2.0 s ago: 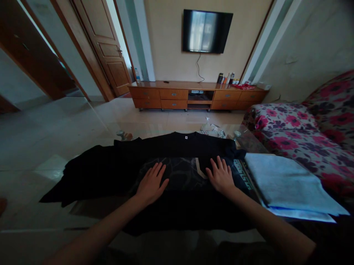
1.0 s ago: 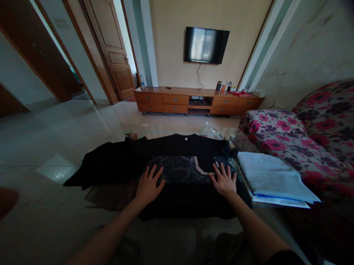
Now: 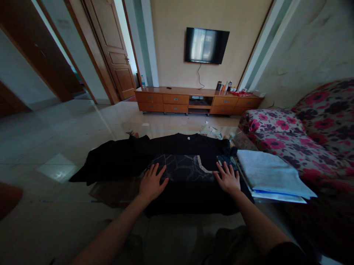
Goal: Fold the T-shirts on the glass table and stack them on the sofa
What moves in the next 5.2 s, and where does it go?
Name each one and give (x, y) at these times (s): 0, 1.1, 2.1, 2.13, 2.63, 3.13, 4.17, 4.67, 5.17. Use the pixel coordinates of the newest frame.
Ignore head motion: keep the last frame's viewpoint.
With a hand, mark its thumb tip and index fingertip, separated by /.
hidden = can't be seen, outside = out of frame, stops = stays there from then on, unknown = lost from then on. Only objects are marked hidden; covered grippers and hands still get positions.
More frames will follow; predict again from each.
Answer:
left hand: (167, 178)/(165, 166) (143, 148)/(135, 149) (170, 166)/(171, 153) (169, 166)/(171, 153) (167, 168)/(164, 156) (169, 163)/(167, 156) (169, 165)/(169, 156) unknown
right hand: (216, 172)/(219, 164) (208, 168)/(209, 161) (206, 169)/(207, 163) (206, 169)/(207, 162) (205, 171)/(206, 162) (221, 156)/(222, 154) (237, 150)/(243, 142) unknown

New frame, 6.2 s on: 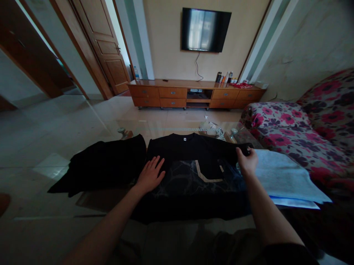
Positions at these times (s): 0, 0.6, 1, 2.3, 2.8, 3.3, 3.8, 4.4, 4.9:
black T-shirt with patterned chest band: (189, 177) (187, 177) (188, 177) (187, 176) (187, 176) (187, 172) (186, 170) stops
right hand: (237, 149)/(242, 151) (215, 169)/(214, 166) (233, 169)/(230, 158) (211, 159)/(211, 151) (207, 153)/(211, 148) (207, 145)/(213, 139) (208, 153)/(208, 145) (213, 156)/(216, 149) (215, 161)/(221, 153)

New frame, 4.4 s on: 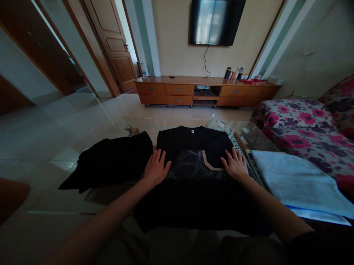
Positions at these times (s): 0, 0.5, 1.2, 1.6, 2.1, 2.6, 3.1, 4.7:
black T-shirt with patterned chest band: (195, 171) (195, 171) (197, 177) (198, 181) (198, 175) (200, 185) (200, 191) (201, 201)
left hand: (170, 162)/(165, 152) (167, 172)/(161, 159) (159, 190)/(160, 175) (139, 214)/(131, 225) unknown
right hand: (222, 158)/(226, 150) (225, 164)/(231, 155) (233, 178)/(235, 167) (254, 209)/(259, 222) (269, 240)/(266, 229) (284, 253)/(275, 246) (286, 229)/(270, 200) (316, 235)/(321, 241)

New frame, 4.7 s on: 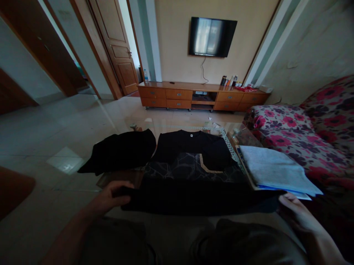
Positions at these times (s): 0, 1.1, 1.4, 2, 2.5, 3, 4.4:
black T-shirt with patterned chest band: (195, 174) (194, 160) (193, 160) (193, 160) (193, 160) (192, 159) (191, 166)
left hand: (129, 197)/(129, 190) (154, 152)/(152, 149) (156, 154)/(155, 152) (153, 155)/(156, 154) (167, 161)/(168, 155) (178, 168)/(177, 157) (166, 177)/(161, 162)
right hand: (274, 194)/(279, 199) (238, 157)/(235, 155) (234, 160)/(232, 156) (232, 159)/(231, 153) (226, 161)/(228, 154) (209, 163)/(212, 156) (221, 178)/(225, 166)

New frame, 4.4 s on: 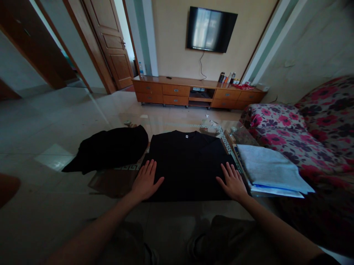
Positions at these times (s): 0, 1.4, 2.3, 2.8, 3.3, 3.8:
left hand: (163, 177)/(157, 162) (158, 170)/(157, 157) (156, 175)/(157, 162) (158, 144)/(156, 138) (159, 137)/(154, 131) (161, 133)/(160, 132)
right hand: (219, 178)/(223, 165) (221, 170)/(224, 160) (220, 175)/(222, 163) (224, 147)/(227, 142) (218, 140)/(220, 137) (216, 136)/(217, 136)

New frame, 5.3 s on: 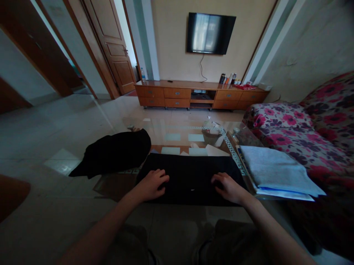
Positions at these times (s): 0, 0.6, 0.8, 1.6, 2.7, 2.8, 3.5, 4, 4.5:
left hand: (162, 187)/(167, 185) (174, 190)/(169, 189) (176, 197)/(179, 184) (174, 194)/(176, 194) (176, 162)/(174, 159) (179, 161)/(178, 155) (186, 162)/(187, 152) (177, 161)/(174, 150) (164, 159)/(158, 149)
right hand: (219, 188)/(213, 185) (217, 185)/(214, 186) (233, 185)/(223, 173) (232, 184)/(231, 184) (217, 157)/(221, 156) (209, 156)/(211, 152) (187, 158)/(188, 150) (195, 159)/(199, 151) (218, 158)/(226, 152)

